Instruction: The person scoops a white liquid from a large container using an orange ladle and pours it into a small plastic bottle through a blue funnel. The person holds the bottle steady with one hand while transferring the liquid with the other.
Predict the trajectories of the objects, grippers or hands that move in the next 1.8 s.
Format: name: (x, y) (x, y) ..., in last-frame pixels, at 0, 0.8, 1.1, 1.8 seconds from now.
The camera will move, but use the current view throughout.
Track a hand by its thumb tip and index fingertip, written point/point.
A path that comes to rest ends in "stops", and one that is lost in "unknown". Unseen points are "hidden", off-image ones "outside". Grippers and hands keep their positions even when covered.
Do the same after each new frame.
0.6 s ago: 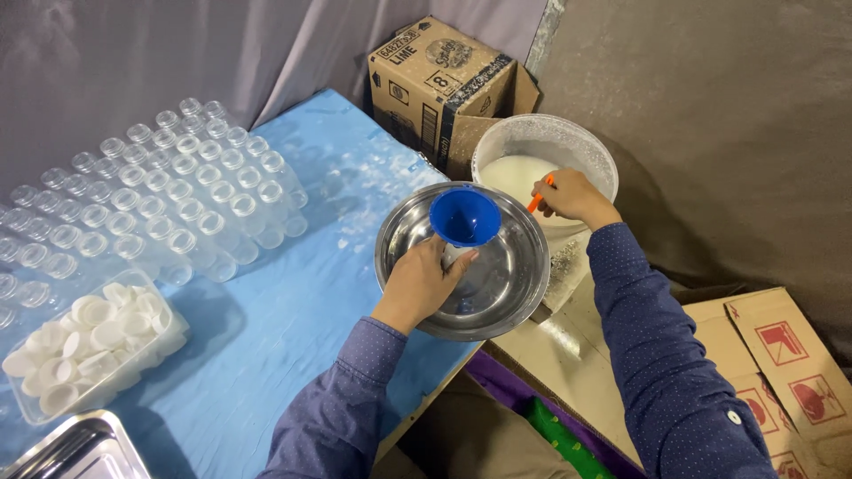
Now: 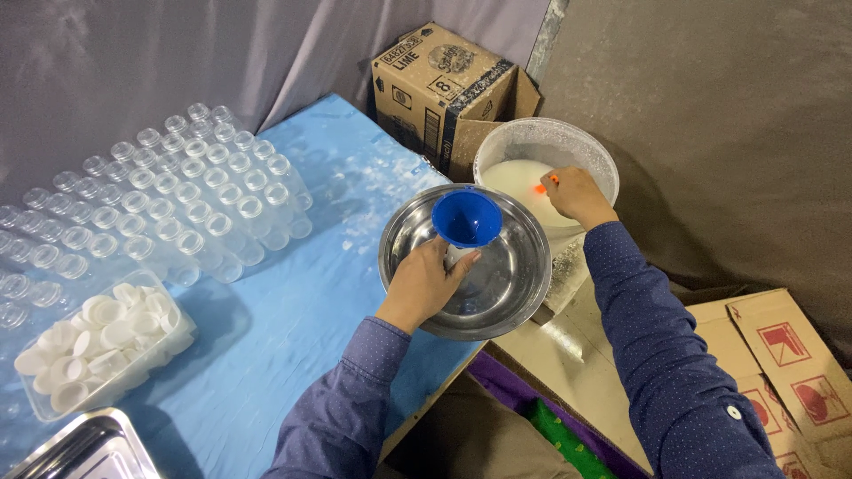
right hand: (543, 180)/(543, 186) (543, 186)/(547, 193) (542, 196)/(550, 212) (545, 182)/(549, 193)

